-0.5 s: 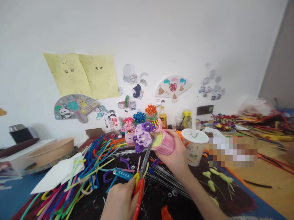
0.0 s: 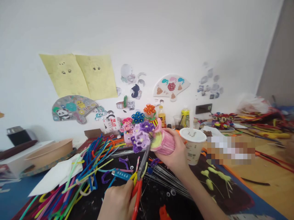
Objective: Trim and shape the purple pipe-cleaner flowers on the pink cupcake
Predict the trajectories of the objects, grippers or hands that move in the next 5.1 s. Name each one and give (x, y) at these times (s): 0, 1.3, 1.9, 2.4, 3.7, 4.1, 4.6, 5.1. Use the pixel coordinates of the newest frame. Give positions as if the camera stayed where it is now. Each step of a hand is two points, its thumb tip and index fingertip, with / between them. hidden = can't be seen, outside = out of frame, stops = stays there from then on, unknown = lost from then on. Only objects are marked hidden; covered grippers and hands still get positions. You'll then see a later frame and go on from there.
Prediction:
pink pipe-cleaner cupcake with purple flowers: (157, 139) (161, 132) (153, 140) (150, 142) (145, 149) (145, 149) (145, 148) (146, 146)
scissors with red and yellow handles: (139, 175) (129, 174) (123, 176) (123, 179) (115, 183) stops
dark purple pipe-cleaner flower: hidden (148, 130) (142, 143) (138, 145) (130, 159) (131, 161) (128, 160) (125, 162)
left hand: (134, 187)/(132, 202) (127, 183)/(123, 186) (120, 184)/(116, 182) (122, 180)/(123, 172) (124, 171)/(124, 173) (125, 173)/(123, 179) (120, 171)/(114, 188) (118, 170)/(112, 193)
right hand: (156, 149)/(163, 132) (156, 146)/(164, 132) (152, 155)/(158, 139) (149, 157)/(154, 140) (144, 167)/(147, 143) (146, 166)/(149, 143) (145, 164)/(149, 141) (145, 161)/(151, 140)

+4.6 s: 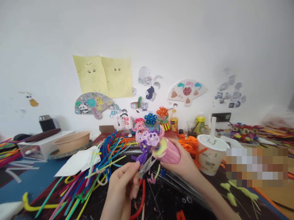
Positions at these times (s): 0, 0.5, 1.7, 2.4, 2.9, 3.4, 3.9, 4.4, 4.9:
pink pipe-cleaner cupcake with purple flowers: (161, 148) (162, 146) (158, 150) (162, 145) (170, 138) (173, 136) (176, 135) (171, 139) (170, 140)
scissors with red and yellow handles: (142, 173) (142, 173) (142, 173) (142, 173) (145, 175) (148, 168) (162, 164) (158, 167) (158, 168)
dark purple pipe-cleaner flower: (143, 157) (141, 158) (174, 193) stops
left hand: (142, 164)/(135, 180) (139, 163)/(132, 184) (148, 167)/(147, 158) (141, 180)/(140, 181) (130, 191)/(132, 179) (133, 176)/(131, 170) (147, 177)/(145, 178) (147, 180)/(146, 182) (149, 180)/(147, 187)
right hand: (162, 163)/(165, 142) (162, 161)/(167, 141) (156, 167)/(162, 143) (159, 160)/(166, 142) (166, 151)/(172, 137) (170, 148)/(176, 137) (171, 147)/(179, 135) (167, 154)/(175, 137) (167, 155)/(175, 137)

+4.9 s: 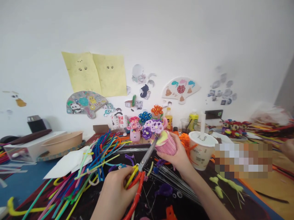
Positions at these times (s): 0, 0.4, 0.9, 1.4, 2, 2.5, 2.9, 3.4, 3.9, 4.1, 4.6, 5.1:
pink pipe-cleaner cupcake with purple flowers: (162, 138) (162, 139) (163, 138) (165, 139) (167, 142) (165, 139) (165, 138) (165, 139) (169, 136) (168, 137) stops
scissors with red and yellow handles: (141, 167) (139, 169) (142, 170) (141, 166) (143, 167) (143, 167) (142, 167) (142, 167) (133, 167) (137, 165) (140, 166) (141, 167)
left hand: (139, 178)/(137, 186) (134, 181)/(130, 192) (136, 182)/(130, 193) (137, 175)/(135, 173) (137, 179)/(135, 178) (137, 179)/(137, 178) (136, 179)/(136, 177) (134, 180)/(135, 170) (127, 180)/(125, 171) (133, 181)/(130, 182) (139, 180)/(137, 182) (142, 181)/(137, 190)
right hand: (158, 153)/(166, 134) (159, 155)/(166, 135) (160, 155)/(163, 135) (164, 157)/(166, 134) (170, 160)/(165, 136) (164, 157)/(167, 135) (163, 154)/(169, 133) (165, 156)/(168, 134) (169, 154)/(170, 132) (167, 154)/(171, 132) (163, 153)/(170, 132) (163, 155)/(169, 132)

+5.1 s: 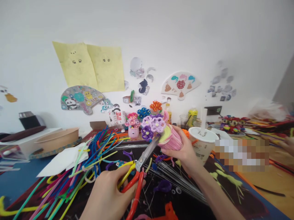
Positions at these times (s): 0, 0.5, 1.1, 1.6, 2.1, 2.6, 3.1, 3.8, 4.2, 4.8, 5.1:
pink pipe-cleaner cupcake with purple flowers: (165, 133) (165, 134) (165, 135) (166, 139) (172, 138) (170, 139) (168, 139) (169, 140) (170, 138) (168, 138) (167, 140)
scissors with red and yellow handles: (139, 165) (138, 166) (139, 167) (142, 168) (141, 165) (143, 169) (143, 169) (143, 170) (142, 166) (143, 168) (142, 169)
left hand: (140, 179)/(135, 188) (136, 178)/(133, 188) (132, 180)/(129, 188) (130, 183)/(131, 184) (133, 181)/(132, 175) (135, 187)/(134, 185) (140, 184)/(136, 179) (139, 185)/(132, 192) (138, 184)/(133, 178) (142, 184)/(138, 184) (139, 184)/(138, 177)
right hand: (162, 151)/(169, 128) (163, 152)/(168, 129) (163, 152)/(168, 129) (166, 139)/(165, 133) (171, 138)/(169, 135) (168, 138)/(167, 133) (167, 139)/(168, 136) (167, 141)/(167, 133) (170, 136)/(168, 132) (168, 138)/(167, 136) (168, 140)/(167, 136)

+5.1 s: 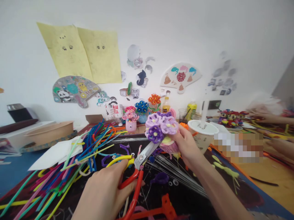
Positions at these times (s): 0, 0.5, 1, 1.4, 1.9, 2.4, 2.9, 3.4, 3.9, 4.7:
pink pipe-cleaner cupcake with purple flowers: (165, 133) (166, 133) (167, 134) (167, 134) (168, 134) (167, 133) (169, 132) (169, 132) (169, 131) (172, 136)
scissors with red and yellow handles: (138, 163) (138, 163) (138, 163) (139, 164) (141, 163) (143, 165) (146, 165) (143, 162) stops
left hand: (134, 177)/(134, 171) (134, 176)/(132, 173) (134, 179)/(133, 176) (131, 179)/(126, 184) (140, 177)/(131, 178) (142, 176)/(132, 192) (145, 177)/(134, 191) (141, 181)/(134, 178) (147, 177)/(137, 177) (134, 173)/(130, 175)
right hand: (166, 132)/(165, 129) (165, 131)/(165, 128) (167, 130)/(165, 128) (169, 130)/(166, 129) (168, 130)/(166, 128) (169, 131)/(167, 130) (172, 131)/(168, 129) (172, 129)/(169, 130) (173, 130)/(170, 128) (173, 129)/(170, 135)

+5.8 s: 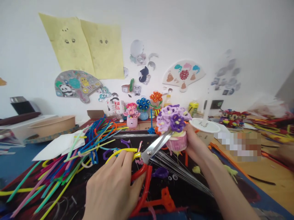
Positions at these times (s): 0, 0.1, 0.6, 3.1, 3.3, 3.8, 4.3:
pink pipe-cleaner cupcake with purple flowers: (175, 128) (174, 129) (171, 130) (167, 123) stops
scissors with red and yellow handles: (146, 156) (145, 157) (147, 160) (152, 160) stops
left hand: (140, 169)/(134, 161) (139, 170)/(133, 162) (140, 172)/(135, 170) (154, 173)/(141, 189) (149, 173)/(138, 188) (157, 167)/(142, 190) (160, 167)/(144, 189)
right hand: (176, 125)/(175, 130) (175, 126)/(175, 130) (171, 126)/(169, 131) (169, 123)/(172, 119) (167, 125)/(168, 121) stops

